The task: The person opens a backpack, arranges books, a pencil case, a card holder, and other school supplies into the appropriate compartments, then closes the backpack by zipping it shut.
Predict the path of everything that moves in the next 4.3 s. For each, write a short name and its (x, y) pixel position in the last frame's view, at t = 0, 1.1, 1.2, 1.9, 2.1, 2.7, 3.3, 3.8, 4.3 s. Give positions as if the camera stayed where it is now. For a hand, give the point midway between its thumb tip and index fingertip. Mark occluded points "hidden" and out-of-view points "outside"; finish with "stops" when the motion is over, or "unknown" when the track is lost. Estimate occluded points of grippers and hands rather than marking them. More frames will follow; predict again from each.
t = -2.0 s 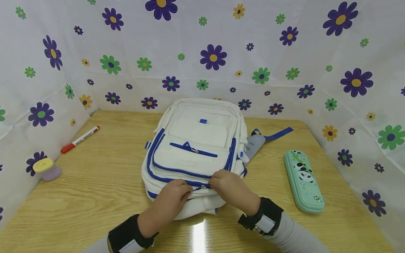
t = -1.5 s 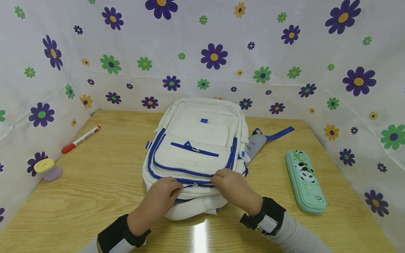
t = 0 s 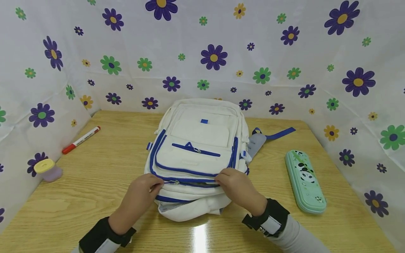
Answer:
white backpack with blue zippers: (197, 155) (201, 156) (202, 156) (210, 156) (212, 155) (216, 155) stops
left hand: (159, 182) (147, 175) (150, 176) (175, 183) (180, 186) (191, 192) (192, 190) (191, 188) (190, 184)
right hand: (210, 177) (217, 178) (220, 177) (241, 172) (245, 172) (253, 170) (229, 182) (222, 182) (225, 174)

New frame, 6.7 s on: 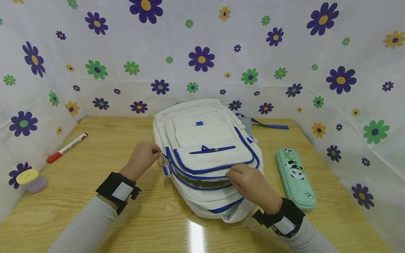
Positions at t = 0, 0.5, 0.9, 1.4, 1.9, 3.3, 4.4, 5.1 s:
left hand: (157, 152) (156, 145) (155, 143) (156, 144) (201, 173) (210, 177) (193, 108) (186, 97)
right hand: (220, 174) (221, 174) (222, 175) (221, 175) (221, 175) (231, 169) (277, 175) (279, 173)

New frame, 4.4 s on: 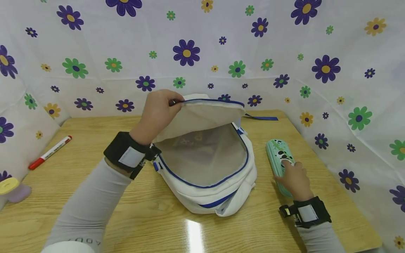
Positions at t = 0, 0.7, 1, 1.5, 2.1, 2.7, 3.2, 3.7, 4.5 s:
mint green panda pencil case: (283, 166) (283, 165) (284, 164) (278, 155) (233, 147) (216, 149) (212, 149) (212, 150) (215, 153)
left hand: (178, 104) (170, 94) (171, 94) (170, 95) (170, 94) (170, 95) (170, 98) (170, 100) (174, 106)
right hand: (268, 167) (270, 165) (271, 162) (266, 156) (228, 151) (209, 151) (204, 152) (206, 151) (223, 129)

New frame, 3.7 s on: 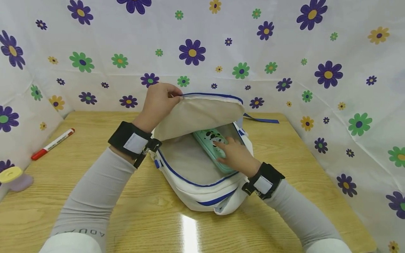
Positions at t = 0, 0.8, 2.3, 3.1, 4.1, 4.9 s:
left hand: (176, 98) (179, 104) (185, 138) (131, 140) (38, 157) (33, 167)
right hand: (209, 150) (226, 129) (217, 128) stops

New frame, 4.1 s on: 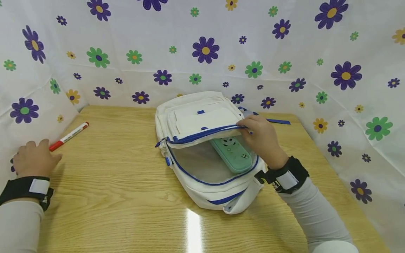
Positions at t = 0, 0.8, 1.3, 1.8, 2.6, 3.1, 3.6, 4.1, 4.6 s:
small yellow and purple container: hidden hidden hidden hidden (145, 158) (192, 169) (213, 165) (214, 159) (212, 158)
left hand: (56, 149) (51, 158) (52, 160) unknown

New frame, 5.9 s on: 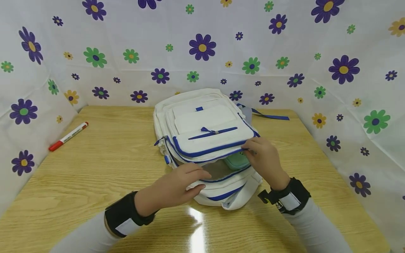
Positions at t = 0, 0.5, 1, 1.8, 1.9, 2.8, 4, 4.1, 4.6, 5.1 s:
left hand: (201, 179) (179, 161) (159, 142) (157, 143) (157, 144) (159, 148) (162, 157) (163, 158) (164, 163) (168, 169)
right hand: (234, 148) (235, 161) (233, 167) (231, 170) stops

